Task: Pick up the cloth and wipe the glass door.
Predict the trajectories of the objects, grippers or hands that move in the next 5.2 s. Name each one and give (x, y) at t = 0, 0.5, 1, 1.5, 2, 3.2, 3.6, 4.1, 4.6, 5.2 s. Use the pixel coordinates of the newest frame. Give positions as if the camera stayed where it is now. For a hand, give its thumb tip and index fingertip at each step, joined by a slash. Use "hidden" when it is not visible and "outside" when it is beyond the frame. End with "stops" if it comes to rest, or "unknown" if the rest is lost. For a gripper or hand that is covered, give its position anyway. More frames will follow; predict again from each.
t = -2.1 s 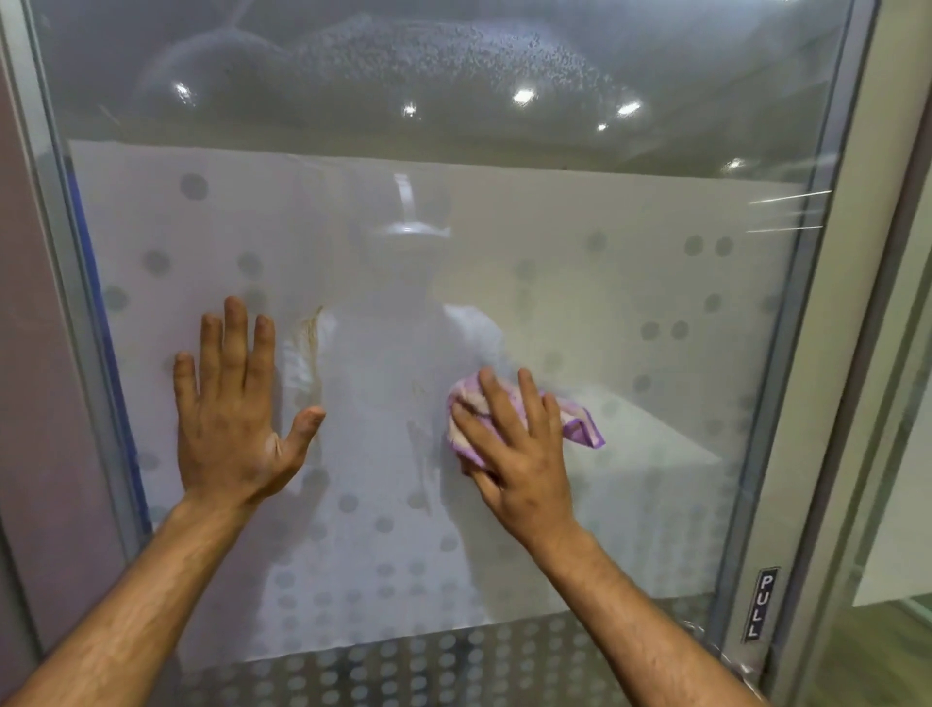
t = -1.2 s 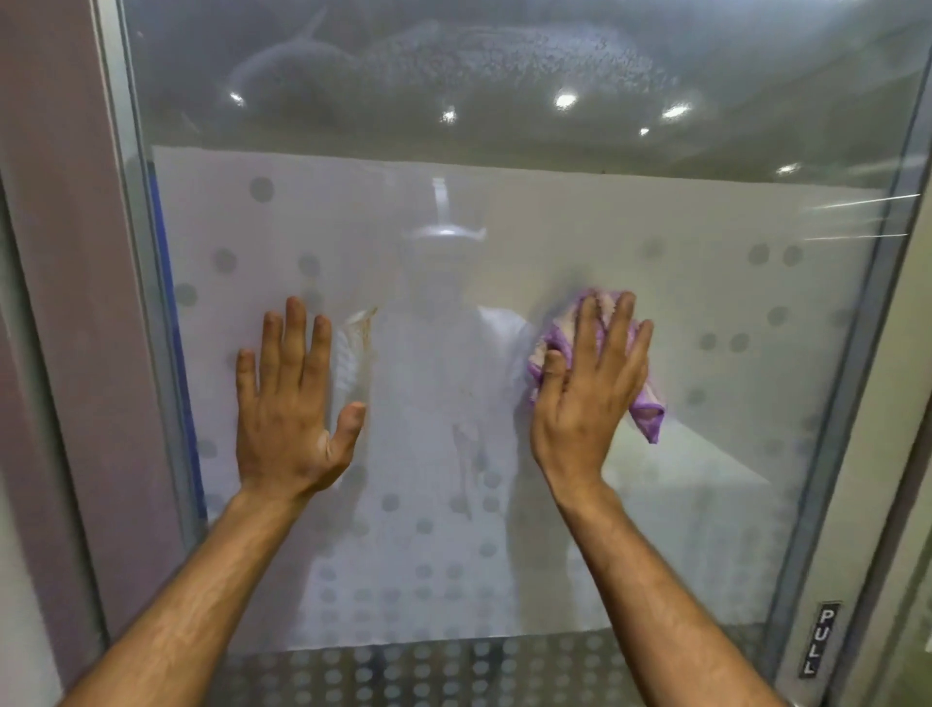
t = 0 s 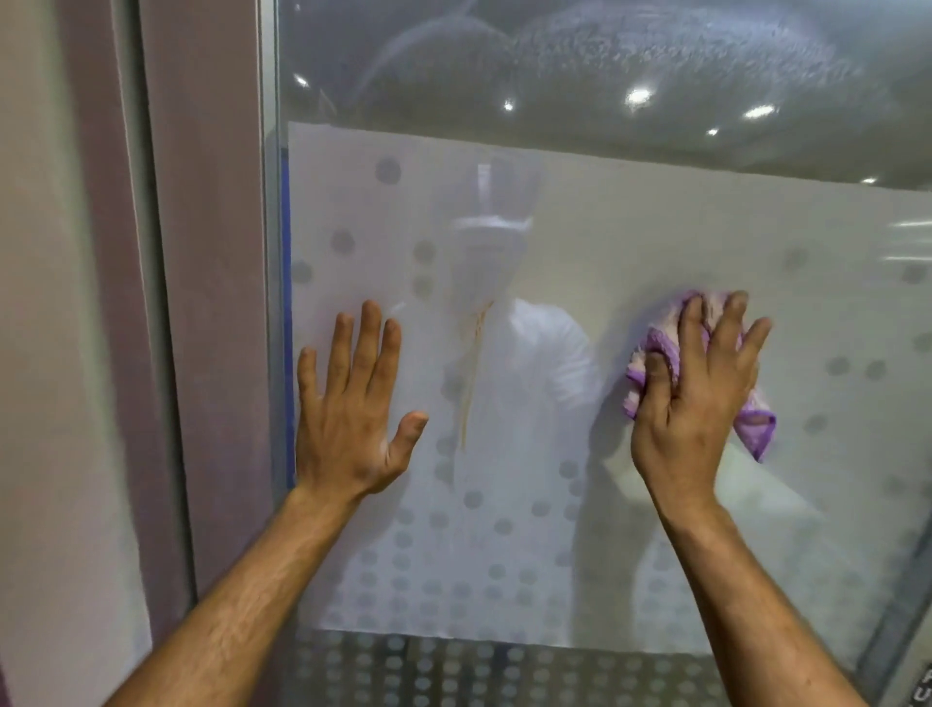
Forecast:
purple and white cloth: (696, 375) (511, 364) (613, 488) (520, 340) (493, 469) (556, 227) (465, 344) (581, 478) (525, 521) (701, 425)
left hand: (422, 400)/(382, 318) (411, 397)/(385, 319) (407, 400)/(383, 320) (430, 425)/(382, 322) (429, 417)/(393, 325) (430, 413)/(377, 324) (437, 421)/(384, 335) (447, 439)/(395, 329) (448, 434)/(396, 328) (444, 432)/(396, 329)
right hand: (653, 347)/(682, 301) (464, 385)/(452, 324) (567, 492)/(583, 435) (453, 348)/(488, 286) (447, 499)/(447, 442) (479, 227)/(523, 161) (407, 379)/(399, 316) (522, 489)/(538, 437) (474, 542)/(481, 493) (682, 404)/(732, 366)

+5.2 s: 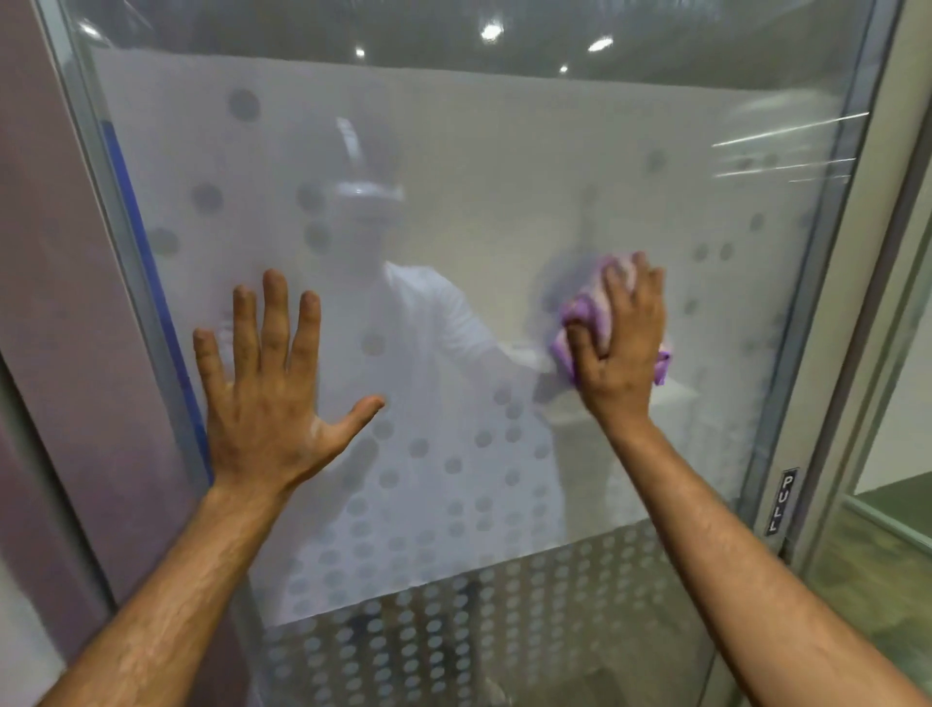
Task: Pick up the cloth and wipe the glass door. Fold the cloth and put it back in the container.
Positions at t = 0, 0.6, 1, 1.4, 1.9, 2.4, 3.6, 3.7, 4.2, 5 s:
purple and white cloth: (607, 325) (647, 448) (582, 502) (601, 660) outside outside hidden hidden hidden hidden
left hand: (376, 387)/(299, 288) (376, 387)/(296, 289) (378, 403)/(302, 294) (464, 659)/(439, 574) outside outside unknown
right hand: (589, 310)/(623, 267) (646, 437)/(672, 430) (587, 479)/(580, 471) (606, 611)/(586, 596) outside outside unknown

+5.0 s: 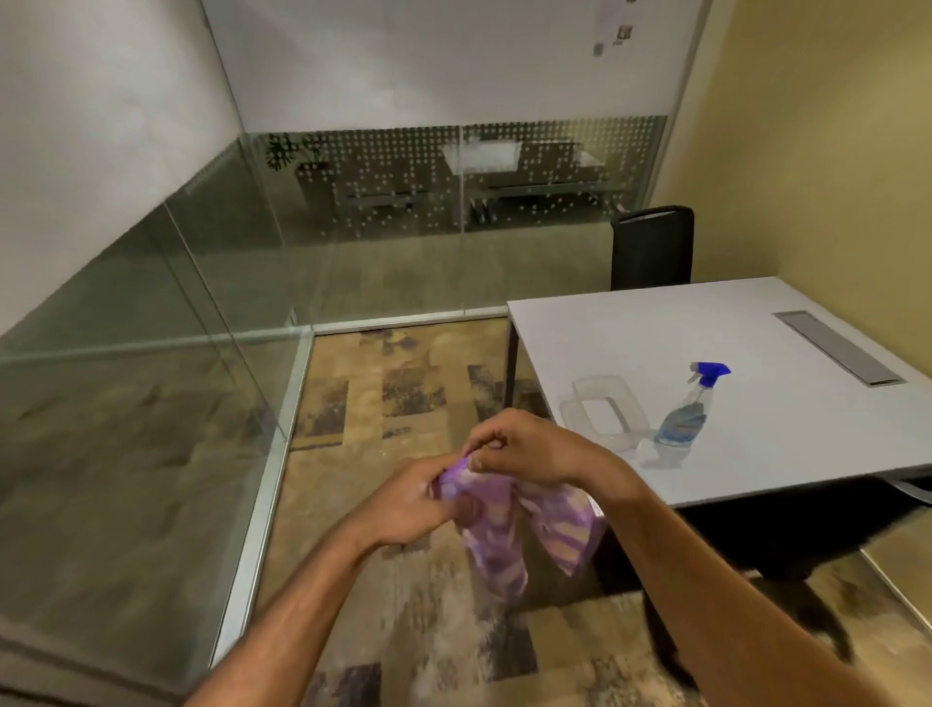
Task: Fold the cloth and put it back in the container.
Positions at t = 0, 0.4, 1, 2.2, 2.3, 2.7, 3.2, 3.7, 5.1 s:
purple and white cloth: (510, 522) (491, 496) (522, 428) (579, 438) (582, 440) (601, 432) (610, 425) (594, 428) (637, 345)
left hand: (470, 500)/(477, 487) (489, 407)/(511, 407) (487, 380)/(518, 371) (479, 375)/(505, 401) (489, 385)/(512, 403) (557, 410)/(582, 390) (560, 421)/(550, 378) (586, 412)/(558, 372) (614, 345)/(620, 320)
right hand: (471, 458)/(457, 458) (533, 447)/(551, 418) (564, 428)/(550, 438) (656, 375)/(644, 392) (657, 371)/(642, 389) (607, 379)/(603, 378) (623, 390)/(612, 370) (623, 377)/(639, 349) (651, 329)/(647, 312)

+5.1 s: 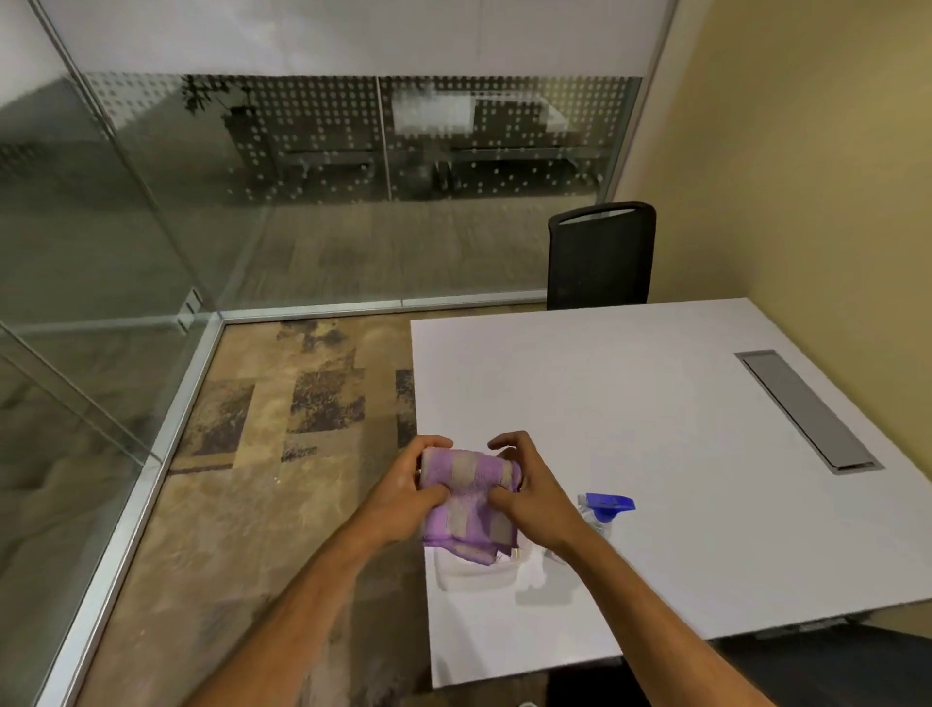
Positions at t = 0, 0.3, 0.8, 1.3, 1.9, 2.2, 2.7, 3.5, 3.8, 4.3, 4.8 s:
purple and white cloth: (469, 501) (479, 496) (487, 505) (483, 492) (481, 482) stops
spray bottle with blue nozzle: (594, 522) (594, 522) (594, 522) (594, 522) (594, 522) (594, 522) (586, 529) (506, 489) (488, 516) (484, 529) (487, 530)
left hand: (440, 491)/(453, 451) (457, 481)/(446, 452) (463, 506)/(465, 491) (475, 502)/(463, 478) (512, 496)/(512, 477) (570, 541)/(566, 499) (591, 539)/(594, 518) (516, 499)/(513, 480) (493, 525)/(494, 513) (486, 538)/(487, 515) (426, 545)/(400, 502)
right hand: (486, 487)/(491, 447) (504, 475)/(526, 463) (515, 506)/(512, 487) (496, 497)/(497, 477) (520, 457)/(514, 439) (614, 451)/(609, 438) (603, 505)/(594, 487) (520, 463)/(509, 455) (502, 488)/(491, 479) (490, 503)/(481, 492) (486, 500)/(476, 488)

